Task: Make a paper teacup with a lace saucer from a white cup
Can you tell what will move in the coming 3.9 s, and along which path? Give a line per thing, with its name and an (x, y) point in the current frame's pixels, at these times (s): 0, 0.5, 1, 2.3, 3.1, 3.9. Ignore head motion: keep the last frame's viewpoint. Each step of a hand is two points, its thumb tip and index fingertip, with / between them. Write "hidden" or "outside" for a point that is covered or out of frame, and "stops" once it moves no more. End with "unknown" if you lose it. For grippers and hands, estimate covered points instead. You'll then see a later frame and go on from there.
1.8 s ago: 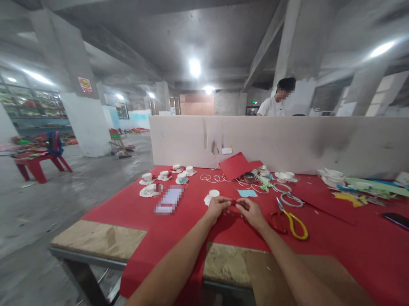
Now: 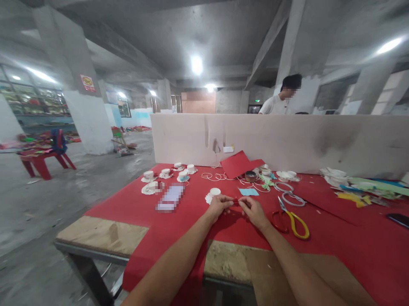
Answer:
small rolled red paper strip: (235, 201) (236, 200) (225, 206) (231, 205) hidden (235, 209)
left hand: (235, 203)/(234, 201) (234, 201)/(235, 201) (227, 198)/(229, 198) (228, 200)/(231, 200) (232, 200)/(233, 197) (220, 194)/(219, 187)
right hand: (240, 202)/(239, 204) (239, 202)/(239, 200) (255, 195)/(255, 193) unknown

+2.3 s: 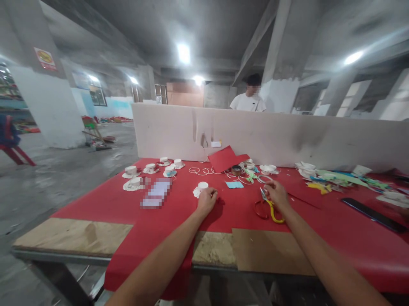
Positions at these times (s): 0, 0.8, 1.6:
left hand: (215, 193)/(218, 193) (219, 193)/(220, 190) (208, 188)/(207, 181)

